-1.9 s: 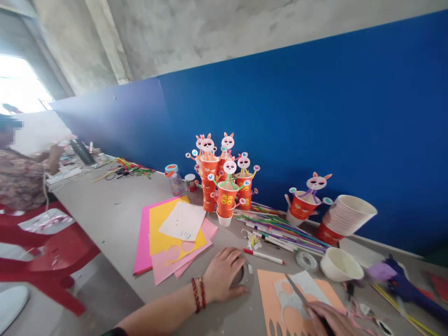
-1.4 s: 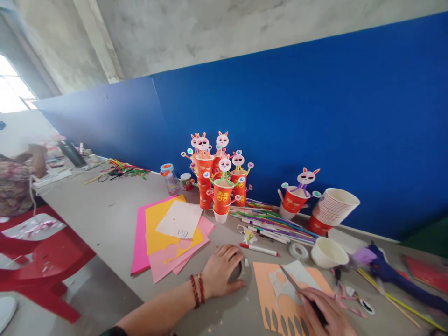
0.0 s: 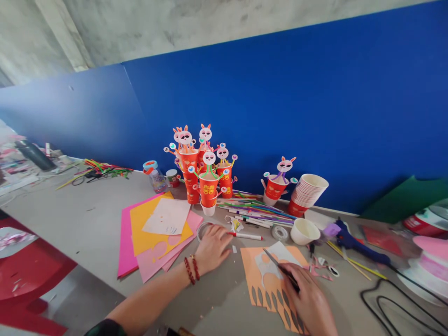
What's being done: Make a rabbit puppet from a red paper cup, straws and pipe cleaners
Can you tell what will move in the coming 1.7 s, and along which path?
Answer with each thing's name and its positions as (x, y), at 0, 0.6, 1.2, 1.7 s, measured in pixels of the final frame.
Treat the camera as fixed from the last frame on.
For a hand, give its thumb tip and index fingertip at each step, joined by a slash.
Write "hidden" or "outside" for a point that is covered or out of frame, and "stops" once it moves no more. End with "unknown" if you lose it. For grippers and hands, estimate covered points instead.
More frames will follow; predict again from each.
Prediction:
left hand: (231, 251)/(234, 239) (232, 299)/(240, 262) (227, 261)/(235, 257) (258, 308)/(262, 278)
right hand: (286, 275)/(280, 268) (284, 274)/(280, 269) (285, 274)/(282, 267) (293, 273)/(290, 272)

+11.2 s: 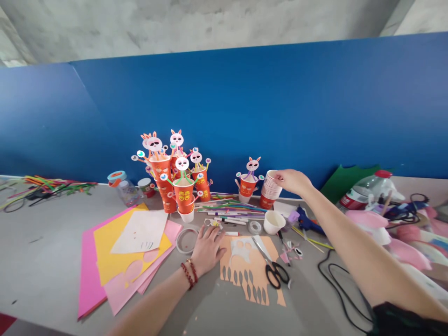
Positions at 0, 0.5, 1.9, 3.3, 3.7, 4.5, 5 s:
black-handled scissors: (272, 266) (272, 266) (272, 266) (253, 264) (248, 274) (251, 267) (261, 268)
red paper cup: (274, 180) (287, 158) (220, 254) (228, 277) (222, 278) (230, 285) (234, 301)
left hand: (226, 248)/(227, 232) (225, 247)/(226, 231) (217, 257)/(221, 239) (221, 279)/(237, 263) (211, 274)/(234, 271) (221, 285)/(243, 277) (223, 316)/(243, 285)
right hand: (277, 179)/(276, 181) (288, 164)/(288, 167) (259, 248)/(254, 236) (253, 250)/(251, 257) (249, 256)/(245, 259) (246, 256)/(235, 260) (259, 262)/(247, 260)

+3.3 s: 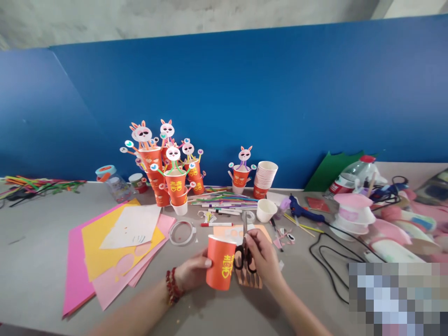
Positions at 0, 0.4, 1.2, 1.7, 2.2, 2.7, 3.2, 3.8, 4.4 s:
black-handled scissors: (245, 248) (241, 258) (244, 251) (253, 250) (241, 267) (238, 265) (240, 261) (245, 264) (244, 262)
red paper cup: (221, 262) (215, 264) (223, 269) (227, 284) (211, 235) (210, 232) (208, 229) (215, 228) (215, 228)
left hand: (213, 264)/(230, 249) (203, 260)/(227, 256) (214, 270)/(236, 262) (215, 299)/(236, 269) (206, 235)/(215, 235) (207, 236)/(215, 235) (209, 235)/(216, 229) (213, 223)/(223, 225) (213, 225)/(224, 227)
right hand: (245, 236)/(244, 243) (241, 241)/(238, 245) (239, 241)/(228, 247) (252, 246)/(240, 245) (236, 263)/(224, 266) (230, 261)/(217, 257) (234, 256)/(231, 267) (234, 256)/(234, 266) (235, 255)/(236, 266)

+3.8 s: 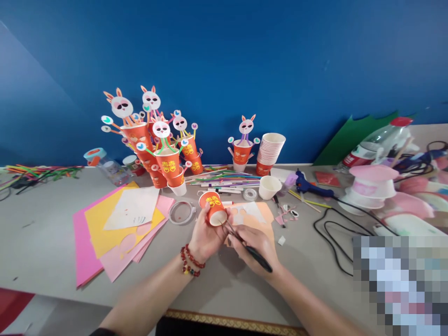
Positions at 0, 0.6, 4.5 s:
black-handled scissors: (244, 244) (243, 242) (253, 235)
red paper cup: (213, 208) (213, 208) (224, 209)
left hand: (211, 203)/(222, 204) (211, 205)/(223, 207) (218, 209)/(228, 205)
right hand: (233, 235)/(232, 244) (234, 234)/(234, 244) (241, 225)/(243, 237)

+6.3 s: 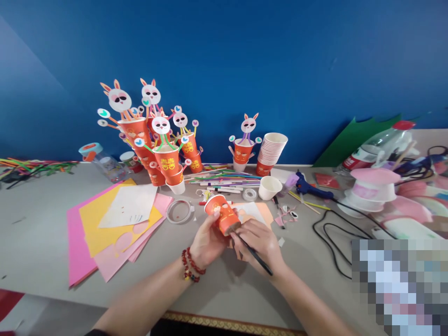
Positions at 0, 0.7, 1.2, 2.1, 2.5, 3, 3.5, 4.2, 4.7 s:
left hand: (221, 209)/(230, 206) (222, 212)/(230, 210) (220, 213)/(229, 208) (222, 214)/(232, 210) (222, 215)/(231, 209) (220, 210)/(233, 210) (217, 208)/(229, 208) (221, 206)/(233, 214) (224, 209)/(232, 219)
right hand: (235, 233)/(233, 245) (234, 236)/(236, 254) (234, 230)/(235, 247) (237, 233)/(242, 249) (237, 231)/(235, 245) (236, 232)/(239, 248) (238, 227)/(237, 241) (237, 234)/(244, 252) (235, 235)/(237, 246)

